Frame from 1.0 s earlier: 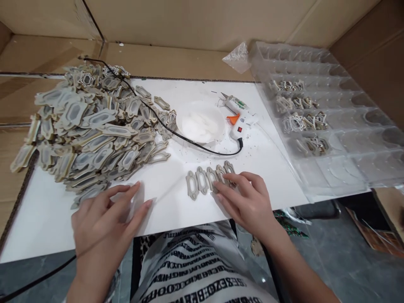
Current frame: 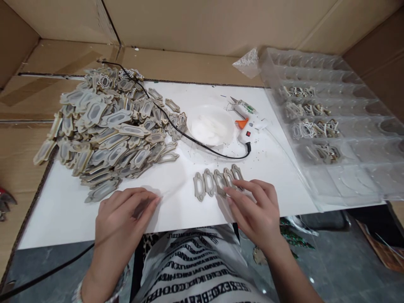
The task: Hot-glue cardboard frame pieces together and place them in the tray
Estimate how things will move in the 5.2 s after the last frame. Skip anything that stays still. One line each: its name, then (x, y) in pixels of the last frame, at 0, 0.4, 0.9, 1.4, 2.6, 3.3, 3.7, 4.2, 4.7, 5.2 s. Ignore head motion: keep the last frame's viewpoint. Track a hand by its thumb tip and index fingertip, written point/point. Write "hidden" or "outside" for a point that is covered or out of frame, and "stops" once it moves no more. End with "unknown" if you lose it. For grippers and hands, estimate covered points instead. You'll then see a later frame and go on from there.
grey cardboard frame piece: (199, 186) (199, 186) (199, 186) (199, 186) (199, 186) (199, 186) (199, 186) (199, 186) (199, 186) (208, 192)
left hand: (155, 198)/(155, 199) (157, 203)/(156, 202) (195, 215)/(192, 212) (186, 210)/(186, 209) (211, 223)/(218, 222) (182, 208)/(184, 206) (176, 210)/(176, 210) (175, 213)/(176, 211) (196, 198)/(190, 174) (209, 202)/(208, 190)
right hand: (232, 194)/(225, 191) (224, 199)/(215, 196) (228, 197)/(221, 200) (240, 179)/(234, 179) (233, 228)/(223, 225) (254, 176)/(250, 177) (251, 175)/(244, 177) (252, 177)/(242, 176) (257, 179)/(245, 173) (212, 203)/(218, 193)

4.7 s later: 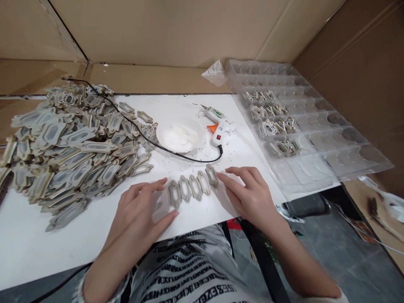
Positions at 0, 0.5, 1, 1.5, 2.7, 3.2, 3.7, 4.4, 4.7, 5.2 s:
white hot glue gun: (217, 125) (217, 125) (217, 125) (217, 125) (219, 123) (232, 86) (276, 75) (233, 80) (224, 103) (194, 171)
grey cardboard frame piece: (175, 194) (182, 201) (183, 223) (164, 217) (127, 219) (121, 207) (114, 195) (178, 144) (179, 150) (127, 130)
left hand: (172, 208)/(165, 185) (181, 211)/(175, 200) (185, 231)/(178, 210) (166, 222)/(156, 215) (120, 225)/(117, 214) unknown
right hand: (229, 181)/(217, 176) (183, 211)/(190, 201) (199, 223)/(195, 201) (219, 149)/(220, 151) (213, 132)/(223, 133) (209, 113)/(225, 113) (237, 114)/(224, 103) (191, 128)/(191, 101) (193, 132)/(194, 132) (200, 152)/(188, 157)

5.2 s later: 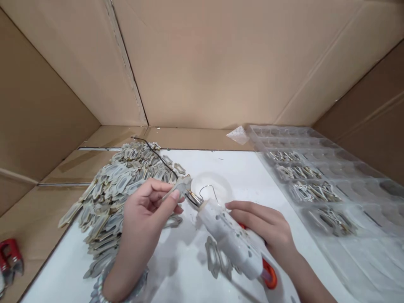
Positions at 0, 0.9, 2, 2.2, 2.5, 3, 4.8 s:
white hot glue gun: (235, 242) (235, 239) (270, 220) (248, 234) (237, 239) (232, 237) (255, 196)
grey cardboard frame piece: (179, 189) (179, 191) (180, 190) (176, 188) (174, 188) (178, 191) (121, 171)
left hand: (178, 190)/(170, 193) (179, 194)/(174, 198) (187, 188)/(179, 174) (182, 186)/(174, 170) (179, 186)/(171, 171) (180, 191)/(179, 178) (134, 175)/(124, 155)
right hand: (238, 219)/(226, 222) (234, 216)/(225, 225) (243, 213)/(244, 217) (240, 227)/(234, 232) (232, 230)/(225, 235) (230, 230)/(224, 237) (246, 203)/(258, 215)

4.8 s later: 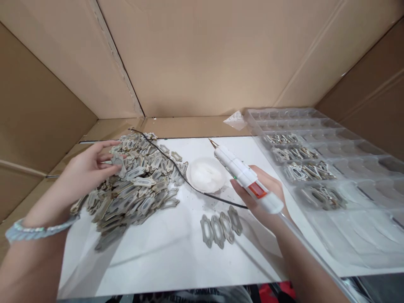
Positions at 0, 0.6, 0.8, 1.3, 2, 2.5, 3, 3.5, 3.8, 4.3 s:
white hot glue gun: (243, 175) (247, 170) (249, 170) (250, 169) (237, 192) (215, 211) (215, 211) (216, 211) (216, 210) (216, 208)
grey cardboard frame piece: (207, 230) (207, 230) (207, 230) (206, 229) (171, 173) (173, 185) stops
left hand: (129, 163)/(119, 145) (154, 188)/(155, 181) (192, 229)/(204, 218) (195, 227)/(202, 228) (176, 179)/(168, 181) (176, 183)/(169, 187) stops
right hand: (235, 183)/(245, 192) (236, 177)/(237, 179) (237, 175)/(237, 176) (238, 174)/(239, 177) (231, 191)/(226, 191) (218, 201)/(212, 207) (220, 201)/(214, 207) stops

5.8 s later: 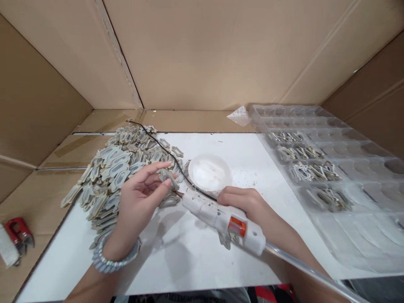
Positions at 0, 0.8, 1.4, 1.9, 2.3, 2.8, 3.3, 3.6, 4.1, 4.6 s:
white hot glue gun: (220, 219) (222, 219) (233, 193) (235, 191) (237, 190) (239, 184) (245, 183) (247, 183) (252, 173) (251, 172)
grey cardboard frame piece: (168, 179) (167, 179) (137, 166) (97, 162) hidden hidden hidden hidden hidden hidden
grey cardboard frame piece: (224, 239) (224, 239) (224, 239) (224, 239) (224, 239) (224, 239) (225, 237) (206, 210) (219, 201) (221, 198)
left hand: (172, 179)/(169, 164) (170, 178)/(167, 163) (142, 166)/(134, 147) (97, 163)/(93, 157) (94, 162)/(91, 144) (217, 233)/(227, 223) (219, 241)/(221, 230) (199, 212)/(203, 207) (213, 204)/(215, 201) (226, 202)/(219, 192)
right hand: (222, 217)/(224, 221) (225, 218)/(229, 225) (239, 193)/(231, 193) (241, 191)/(233, 191) (240, 191)/(234, 189) (240, 185)/(238, 190) (240, 184)/(241, 189) (238, 184)/(240, 189) (225, 190)/(231, 191) (223, 190)/(230, 192)

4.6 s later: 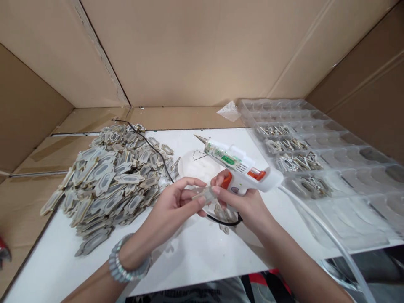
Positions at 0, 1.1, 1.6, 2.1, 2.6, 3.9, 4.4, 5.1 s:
white hot glue gun: (237, 167) (216, 209) (216, 210) (216, 206) (223, 198) (209, 213) (203, 213) (203, 213)
grey cardboard frame piece: (205, 195) (154, 173) (154, 173) (155, 173) (164, 176) (151, 174) (158, 170) (158, 171)
left hand: (213, 198)/(207, 189) (160, 175)/(157, 160) (161, 175)/(158, 160) (160, 174)/(158, 160) (170, 179)/(168, 168) (157, 171)/(146, 174) (161, 174)/(151, 177) (163, 174)/(154, 175)
right hand: (210, 187)/(218, 187) (211, 207)/(213, 213) (211, 205)/(214, 213) (216, 205)/(224, 214) (213, 197)/(223, 208) (207, 214)/(220, 221) (202, 212)/(211, 221) (203, 212)/(214, 220)

